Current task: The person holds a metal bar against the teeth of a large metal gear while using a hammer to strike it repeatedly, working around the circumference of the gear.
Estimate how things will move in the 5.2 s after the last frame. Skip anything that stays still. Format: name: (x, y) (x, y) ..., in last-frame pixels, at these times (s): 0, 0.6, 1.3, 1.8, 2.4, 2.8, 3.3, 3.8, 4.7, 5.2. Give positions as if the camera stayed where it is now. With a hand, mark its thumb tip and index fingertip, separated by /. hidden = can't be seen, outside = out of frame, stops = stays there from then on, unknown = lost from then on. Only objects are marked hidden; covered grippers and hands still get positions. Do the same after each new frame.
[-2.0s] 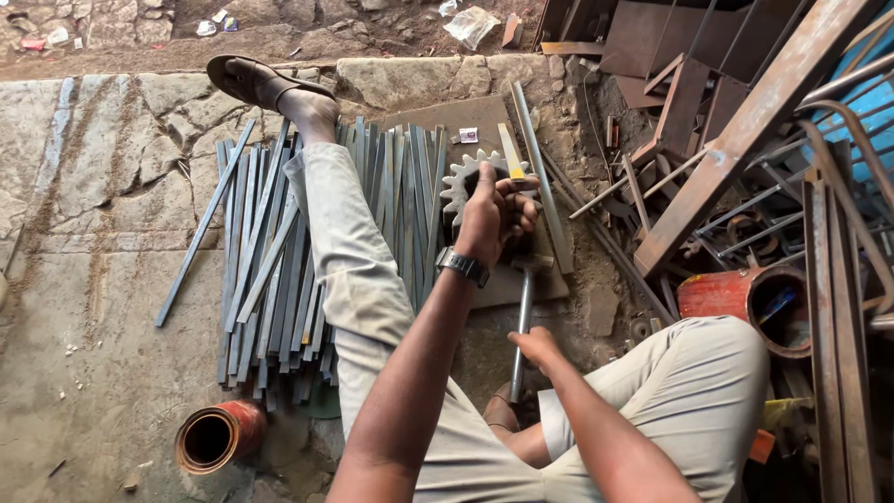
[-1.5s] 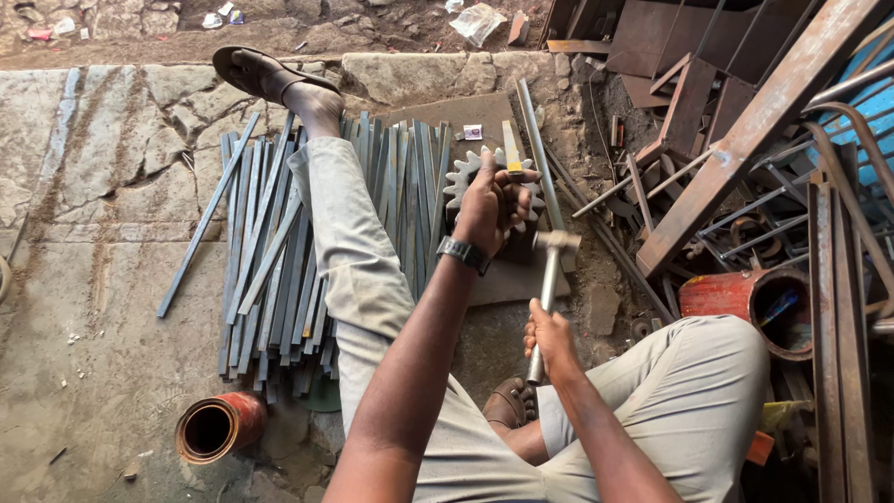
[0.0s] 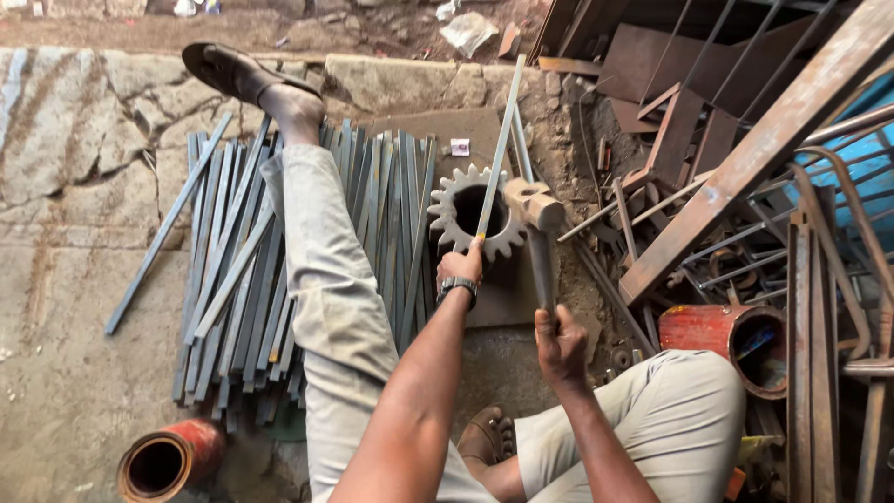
hammer with metal handle: (541, 258) (537, 250) (532, 270) (531, 286) (529, 282) (528, 281) (536, 266) (516, 249) (532, 273) (537, 265)
flat metal bar with yellow tip: (500, 151) (490, 159) (495, 165) (497, 182) (495, 168) (493, 173) (487, 177) (490, 168) (496, 167) (488, 180)
left hand: (479, 235)/(467, 266) (474, 251)/(472, 269) (467, 261)/(468, 270) (497, 217)/(509, 235) (493, 186)/(505, 203) (489, 188)/(501, 204) (471, 259)/(479, 282) (476, 248)/(468, 272) (489, 177)/(506, 191) (470, 265)/(478, 289)
right hand: (538, 311)/(541, 334) (541, 294)/(537, 321) (533, 299)/(534, 324) (524, 305)/(528, 334) (524, 304)/(527, 334) (523, 307)/(526, 333) (531, 306)/(531, 335) (515, 288)/(522, 318) (527, 302)/(531, 327) (535, 302)/(535, 331)

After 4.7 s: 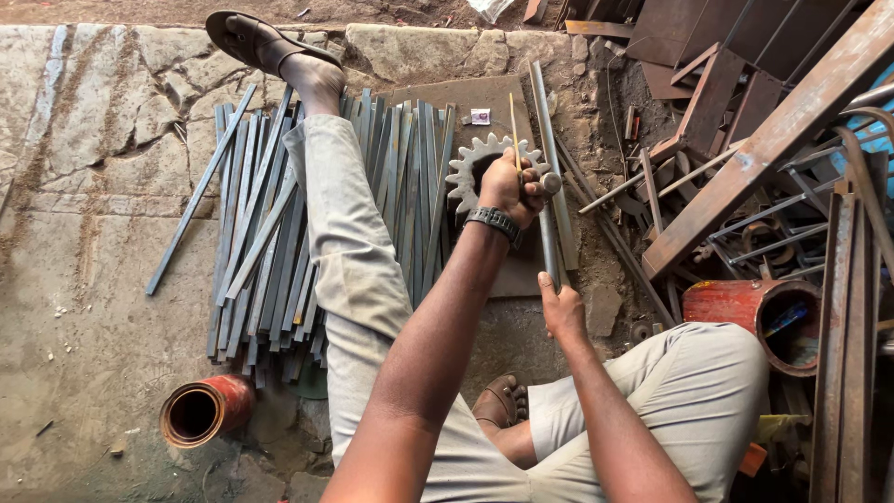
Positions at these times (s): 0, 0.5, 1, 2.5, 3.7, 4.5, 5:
hammer with metal handle: (548, 240) (550, 230) (533, 209) (556, 222) (552, 239) stops
flat metal bar with yellow tip: (514, 136) (506, 153) (511, 150) (510, 184) (527, 138) (522, 138) (520, 135)
left hand: (507, 146)/(523, 159) (487, 238)/(494, 262) (490, 239)/(499, 262) (486, 268)/(497, 295) (527, 151)/(536, 159) (505, 144)/(547, 151) (512, 139)/(533, 147)
right hand: (543, 274)/(547, 300) (551, 273)/(550, 303) (536, 252)/(541, 283) (554, 266)/(551, 295) (545, 271)/(546, 301) stops

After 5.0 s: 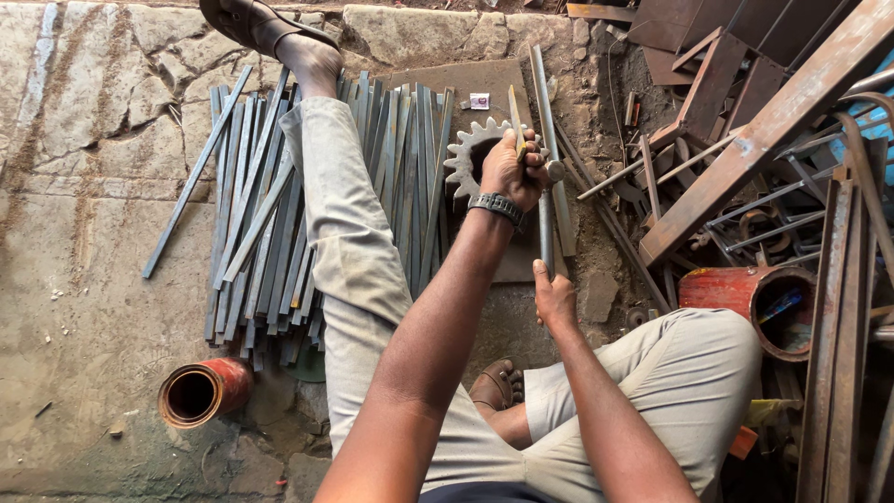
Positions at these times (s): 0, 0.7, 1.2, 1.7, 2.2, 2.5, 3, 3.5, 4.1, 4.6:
hammer with metal handle: (546, 226) (548, 209) (554, 188) (546, 223) (555, 277) (546, 280) (541, 301) (536, 308) stops
flat metal bar with yellow tip: (515, 122) (508, 172) (502, 192) (500, 214) (517, 150) (523, 149) (511, 169) (423, 198) stops
left hand: (508, 126)/(528, 133) (479, 255)/(483, 286) (478, 275)/(486, 301) (476, 298)/(483, 323) (515, 156)/(528, 174) (516, 156)/(534, 170) (498, 231)/(501, 248) (442, 261)/(417, 259) (477, 294)/(446, 272) (481, 307)/(452, 281)
right hand: (538, 260)/(539, 291) (545, 256)/(550, 278) (551, 233)/(554, 257) (540, 256)/(548, 273) (541, 288)/(543, 315) (532, 295)/(538, 318) (517, 314)/(526, 334) (529, 297)/(557, 290) (697, 396)/(713, 394) (692, 405)/(705, 403)

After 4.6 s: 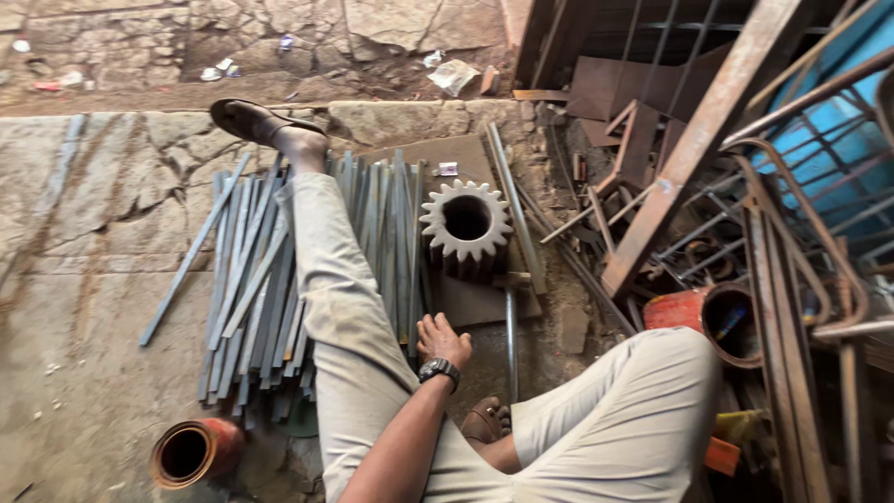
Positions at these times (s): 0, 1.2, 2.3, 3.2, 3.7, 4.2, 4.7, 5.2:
hammer with metal handle: (511, 335) (511, 335) (520, 324) (519, 265) (517, 261) (516, 232) (499, 229) (521, 254)
flat grey metal bar: hidden (658, 255) (478, 161) (471, 163) (470, 161) (476, 174) (482, 188) (488, 185)
left hand: (467, 335)/(438, 312) (516, 323)/(503, 305) (452, 167)/(501, 188) (465, 170)/(480, 184) (464, 174)/(480, 186) (466, 244)/(475, 273) (473, 254)/(473, 280) (487, 213)/(507, 219)
right hand: (670, 412)/(681, 409) (724, 318)/(725, 321) (508, 368)/(524, 377) (523, 314)/(531, 325) (520, 310)/(524, 329) (529, 294)/(526, 314) (512, 281)/(520, 304) (526, 297)/(530, 323)

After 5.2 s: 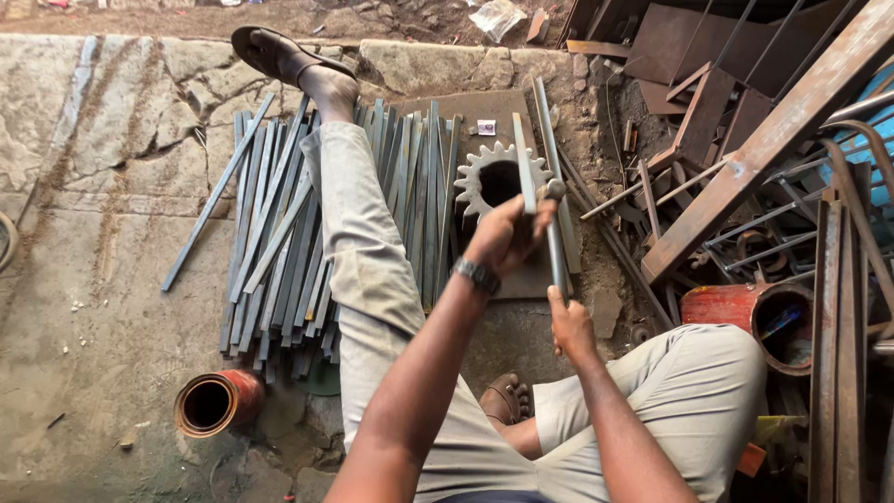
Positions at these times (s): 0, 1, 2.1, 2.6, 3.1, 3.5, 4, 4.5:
hammer with metal handle: (555, 245) (555, 247) (545, 217) (555, 239) (554, 234) (556, 210) (546, 231) (557, 235)
flat grey metal bar: (524, 163) (528, 141) (515, 172) (524, 136) (521, 154) (519, 139) (517, 138) (517, 165)
left hand: (520, 195)/(542, 203) (519, 154)/(544, 159) (496, 250)/(503, 272) (517, 144)/(533, 157) (519, 178)/(526, 212) (498, 221)/(504, 247) (495, 216)/(503, 245) (514, 189)/(522, 209)
right hand: (553, 288)/(554, 317) (552, 289)/(551, 317) (551, 268)/(550, 297) (551, 275)/(555, 306) (549, 275)/(549, 304) (561, 269)/(558, 297) (557, 280)/(556, 308) (556, 274)/(558, 309)

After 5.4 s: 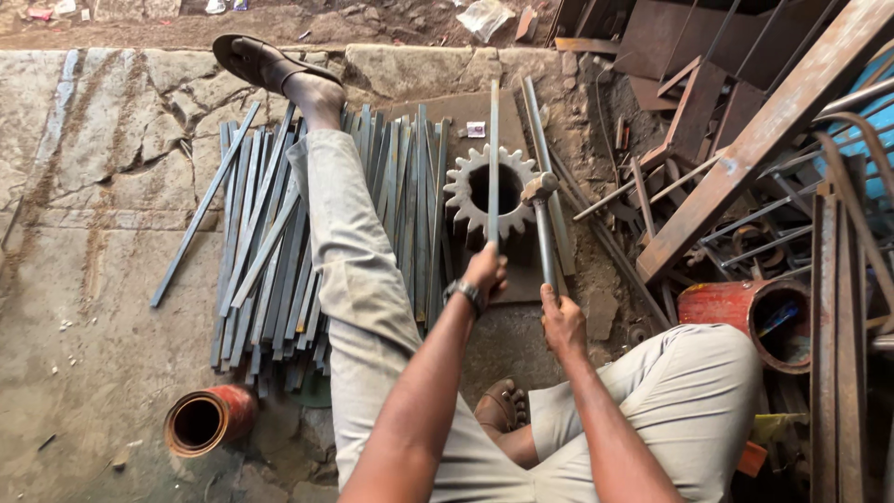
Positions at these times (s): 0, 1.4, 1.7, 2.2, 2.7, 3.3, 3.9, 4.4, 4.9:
hammer with metal handle: (543, 238) (552, 237) (548, 242) (557, 209) (546, 216) (550, 238) stops
flat grey metal bar: (494, 165) (508, 138) (496, 165) (497, 193) (495, 193) (505, 145) (499, 143) (499, 150) (498, 203)
left hand: (492, 240)/(503, 263) (502, 143)/(517, 156) (494, 205)/(505, 230) (479, 280)/(492, 314) (477, 268)/(489, 292) (498, 151)/(512, 164) (484, 148)/(518, 158) (487, 148)/(514, 162) (478, 283)/(479, 314)
right hand: (545, 283)/(545, 314) (548, 277)/(551, 311) (546, 282)/(546, 315) (553, 268)/(556, 291) (551, 269)/(552, 294) (547, 275)/(548, 309) stops

